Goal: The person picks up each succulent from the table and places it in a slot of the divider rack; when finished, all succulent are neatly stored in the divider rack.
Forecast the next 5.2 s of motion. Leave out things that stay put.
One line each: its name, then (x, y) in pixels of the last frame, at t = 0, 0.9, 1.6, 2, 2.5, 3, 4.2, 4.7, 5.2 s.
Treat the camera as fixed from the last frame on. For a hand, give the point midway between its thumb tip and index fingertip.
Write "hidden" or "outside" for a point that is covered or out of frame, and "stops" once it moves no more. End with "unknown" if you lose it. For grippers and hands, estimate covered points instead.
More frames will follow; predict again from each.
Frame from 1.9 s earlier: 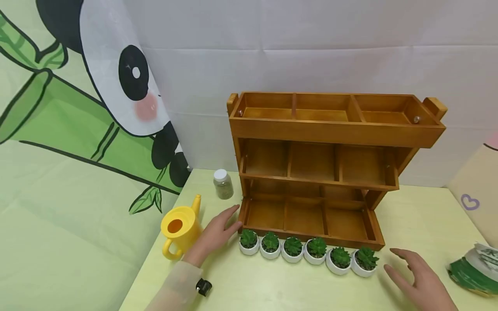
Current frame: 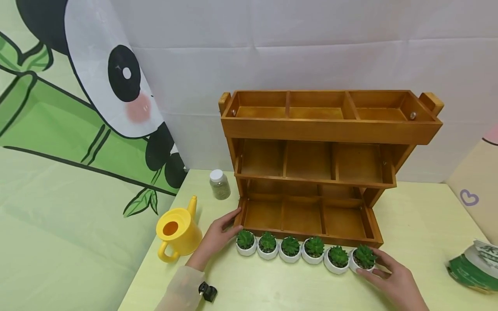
succulent in white pot: (363, 260) (363, 260) (362, 261) (364, 257) (364, 247) (360, 232) (345, 218) stops
right hand: (354, 256) (357, 259) (357, 257) (360, 254) (359, 246) (353, 231) (339, 219) stops

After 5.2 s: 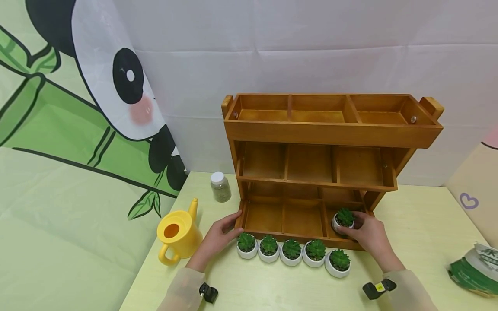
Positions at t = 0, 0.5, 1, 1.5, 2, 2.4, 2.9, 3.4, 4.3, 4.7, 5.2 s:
right hand: (337, 222) (339, 221) (342, 220) (349, 226) (350, 239) (343, 249) (331, 255) (328, 257) (329, 259) stops

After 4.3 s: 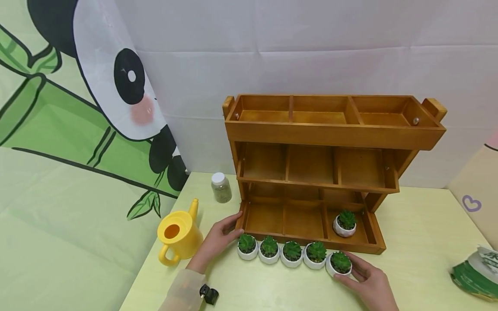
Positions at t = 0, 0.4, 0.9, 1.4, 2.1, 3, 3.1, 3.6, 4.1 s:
succulent in white pot: (339, 264) (340, 265) (341, 265) (345, 262) (345, 249) (334, 231) (331, 229) (322, 223) (313, 219)
right hand: (330, 261) (330, 262) (332, 263) (338, 258) (338, 246) (327, 228) (325, 227) (316, 221) (307, 218)

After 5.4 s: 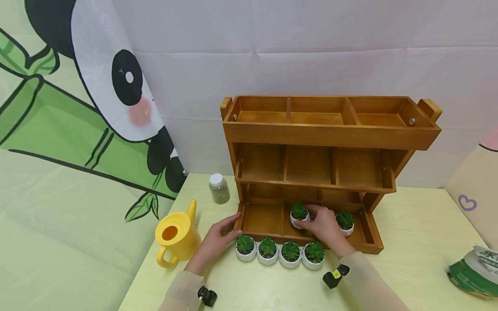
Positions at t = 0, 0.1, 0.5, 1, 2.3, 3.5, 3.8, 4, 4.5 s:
right hand: (293, 215) (292, 215) (291, 215) (292, 217) (297, 217) (308, 226) (312, 232) (315, 237) (314, 249)

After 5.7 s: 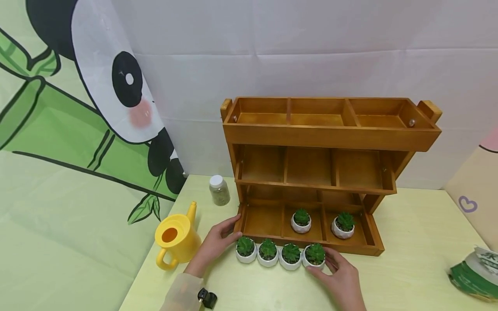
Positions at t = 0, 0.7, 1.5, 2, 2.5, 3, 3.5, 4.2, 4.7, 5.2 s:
succulent in white pot: (314, 257) (314, 258) (315, 259) (315, 259) (317, 257) (317, 254) (313, 240) (294, 219) (282, 213) (271, 212)
right hand: (306, 255) (306, 256) (308, 257) (309, 257) (309, 255) (311, 252) (307, 239) (288, 219) (274, 213) (263, 213)

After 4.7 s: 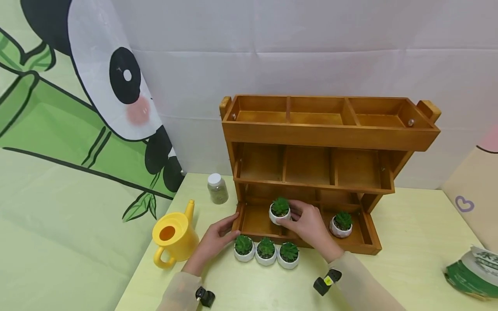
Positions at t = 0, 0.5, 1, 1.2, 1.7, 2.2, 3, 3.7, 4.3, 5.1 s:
succulent in white pot: (280, 212) (270, 211) (264, 211) (261, 211) (258, 213) (261, 215) stops
right hand: (273, 212) (262, 211) (255, 210) (253, 210) (251, 212) (253, 215) (255, 215) (262, 212) (267, 220) (282, 237)

